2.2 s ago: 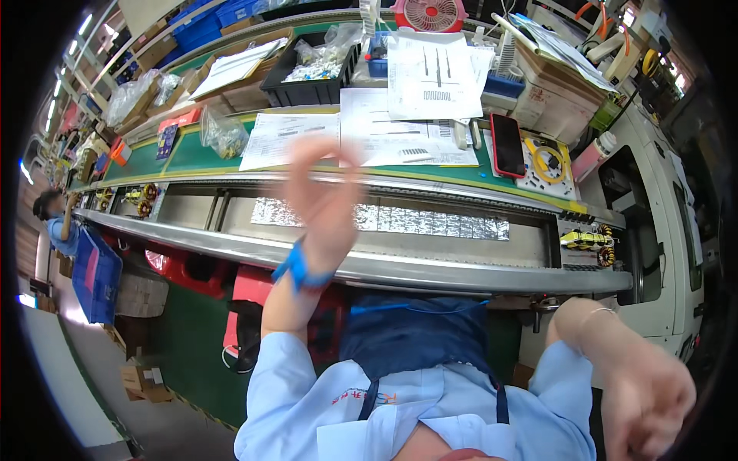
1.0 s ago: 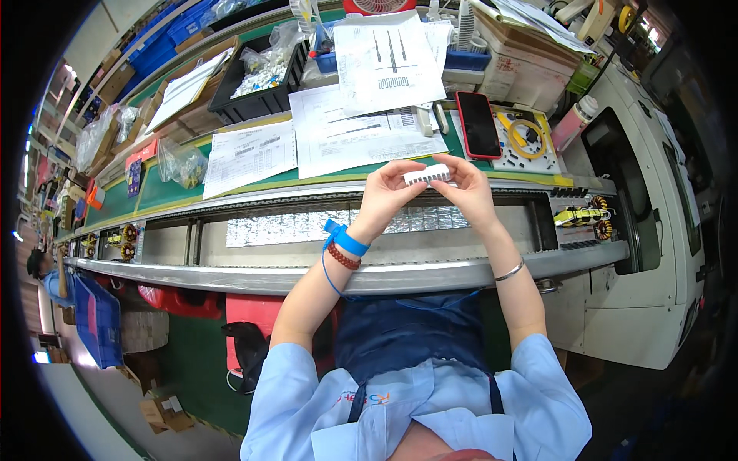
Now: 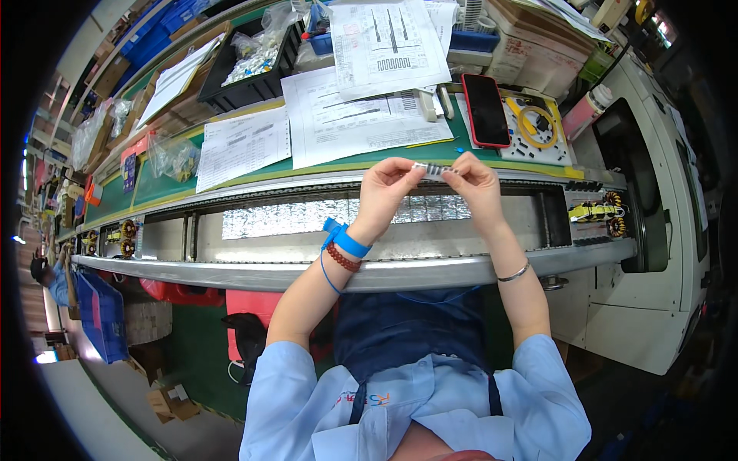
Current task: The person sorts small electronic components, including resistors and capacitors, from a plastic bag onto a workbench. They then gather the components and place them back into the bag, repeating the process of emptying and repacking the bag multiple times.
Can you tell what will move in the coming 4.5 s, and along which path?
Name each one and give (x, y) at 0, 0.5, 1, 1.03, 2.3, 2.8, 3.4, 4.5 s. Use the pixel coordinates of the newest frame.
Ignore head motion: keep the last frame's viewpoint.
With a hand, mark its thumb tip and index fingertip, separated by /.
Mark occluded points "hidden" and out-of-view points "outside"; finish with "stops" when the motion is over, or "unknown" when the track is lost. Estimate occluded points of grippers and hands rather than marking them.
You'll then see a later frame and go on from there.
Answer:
small white label strip: (434, 169) (430, 171) (418, 168) (418, 168) (451, 163) (444, 167) (445, 166) (524, 319)
left hand: (420, 172)/(420, 170) (416, 166)/(414, 166) (424, 174)/(423, 170) (423, 173)/(422, 169) (442, 165)/(445, 154) (431, 164)/(432, 162) (432, 166)/(432, 162) (495, 272)/(503, 265)
right hand: (440, 178)/(450, 183) (439, 180)/(444, 179) (434, 182)/(440, 178) (434, 182)/(440, 178) (469, 163)/(470, 154) (457, 169)/(462, 166) (440, 168)/(447, 151) (536, 317)/(532, 316)

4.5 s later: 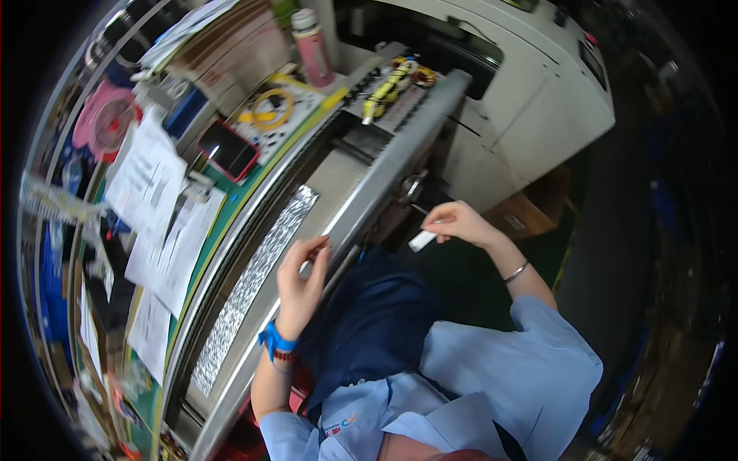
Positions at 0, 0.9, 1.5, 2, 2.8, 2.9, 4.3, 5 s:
circuit board with yellow transformers and coils: (168, 447) (168, 447) (168, 447) (164, 444) (166, 437) (165, 434) (210, 314) (213, 306)
circuit board with yellow transformers and coils: (390, 90) (390, 90) (390, 90) (390, 90) (390, 90) (390, 90) (393, 87) (432, 61)
left hand: (325, 251)/(325, 239) (205, 322)/(200, 320) outside (180, 445)/(173, 447) (189, 440)/(178, 438) (190, 438)/(177, 436) (266, 314)/(233, 303) (257, 342)/(243, 334)
right hand: (430, 228)/(428, 229) (482, 176)/(478, 166) (274, 273)/(266, 279) (281, 281)/(273, 287) (293, 228)/(283, 230) (302, 214)/(293, 215) (378, 131)/(388, 110) (412, 95)/(425, 89)

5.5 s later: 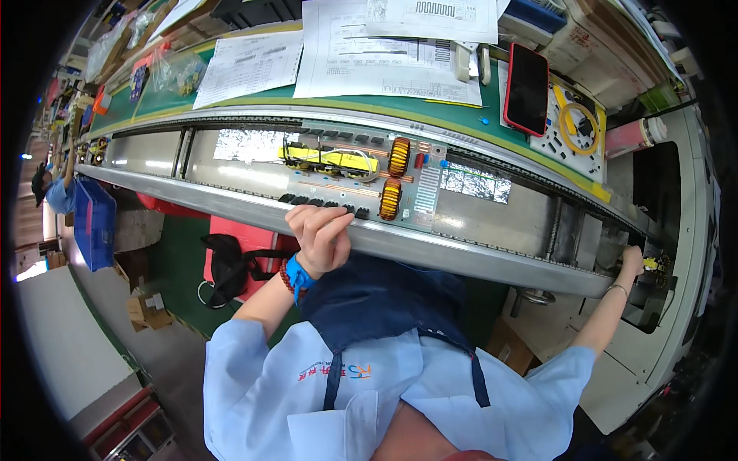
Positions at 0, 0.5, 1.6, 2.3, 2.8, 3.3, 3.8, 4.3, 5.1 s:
circuit board with yellow transformers and coils: (360, 171) (358, 171) (370, 173) (367, 177) (374, 178) (381, 178) (395, 181) (411, 182) (414, 188)
left hand: (338, 224)/(350, 216) (337, 227)/(348, 221) (327, 230)/(335, 227) (310, 227)/(314, 215) (343, 242)/(350, 231) (363, 247)/(372, 237) (384, 186)/(391, 170) (386, 178)/(391, 171) (436, 166)/(435, 145)
right hand: (629, 241)/(632, 245) (485, 191)/(483, 168) (453, 190)/(464, 187) (417, 255)/(411, 245) (399, 261)/(394, 249) (404, 253)/(399, 241) (439, 189)/(427, 172) (442, 202)/(432, 186) (445, 204)/(441, 190)

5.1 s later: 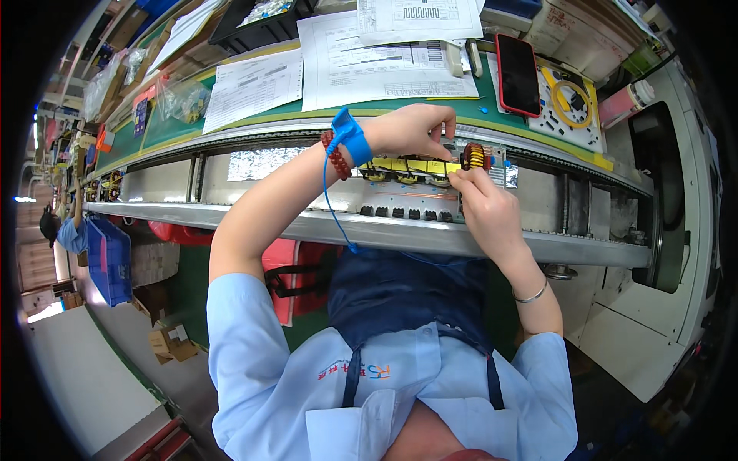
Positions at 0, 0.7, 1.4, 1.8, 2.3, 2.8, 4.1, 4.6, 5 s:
circuit board with yellow transformers and coils: (431, 179) (439, 173) (444, 176) (450, 176) (455, 178) (456, 176) (471, 178) (475, 176) (482, 181)
left hand: (448, 158)/(444, 138) (420, 205)/(414, 192) (388, 201)/(384, 191) (390, 201)/(387, 186) (403, 102)/(425, 131) (399, 121)/(411, 120) (413, 135)/(422, 129) (421, 136)/(427, 126) (335, 117)/(353, 100)
right hand: (462, 191)/(456, 179) (444, 203)/(438, 181) (415, 204)/(414, 188) (418, 205)/(414, 183) (468, 138)/(458, 136) (493, 140)/(492, 125) (476, 147)/(469, 132) (462, 144)/(453, 128) (364, 227)/(369, 199)

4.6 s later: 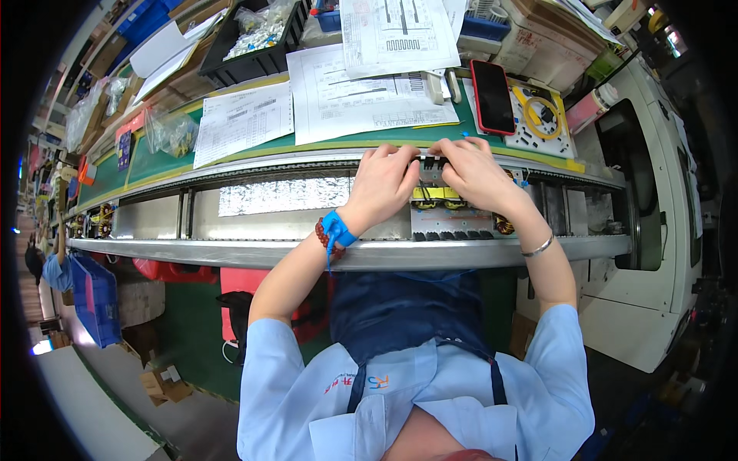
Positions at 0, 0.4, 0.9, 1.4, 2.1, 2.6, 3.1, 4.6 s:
circuit board with yellow transformers and coils: (464, 196) (471, 200) (494, 204) (542, 205) (592, 203) stops
clear zip bag of small components: hidden hidden hidden outside (272, 17) outside (329, 124) (471, 176)
left hand: (411, 164)/(415, 154) (335, 151)/(350, 134) (302, 157)/(315, 144) (303, 153)/(316, 142) (260, 29)/(257, 31) outside (297, 92)/(304, 98) (444, 212)/(435, 162)
right hand: (449, 168)/(439, 154) (363, 254)/(365, 227) (370, 238)/(392, 212) (469, 218)/(480, 211) (525, 211)/(528, 206) (508, 219)/(507, 213) (444, 151)/(439, 123) (521, 202)/(514, 182)

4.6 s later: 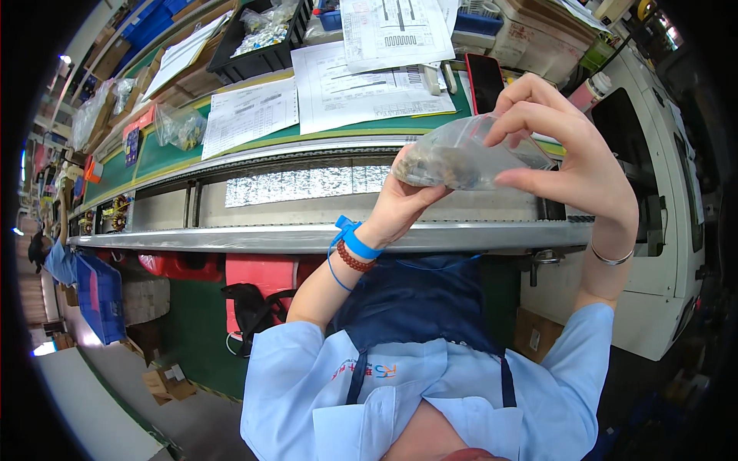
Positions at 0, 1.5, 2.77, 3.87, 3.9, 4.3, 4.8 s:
circuit board with yellow transformers and coils: (588, 181) (588, 181) (588, 181) (611, 196) (613, 195) (628, 200) (640, 197)
clear zip bag of small components: (467, 156) (491, 147) (464, 138) (478, 137) (480, 137) (488, 132) (494, 124)
left hand: (441, 190)/(432, 144) (453, 207)/(443, 153) (451, 189)/(434, 146) (467, 200)/(451, 149) (467, 198)/(453, 149) (472, 188)/(463, 150) (469, 167)/(473, 136)
right hand: (510, 165)/(501, 145) (545, 113)/(534, 95) (551, 141)/(547, 128) (572, 197)/(582, 193) (574, 197)/(583, 195) (599, 198)/(604, 202) (600, 173)/(605, 170)

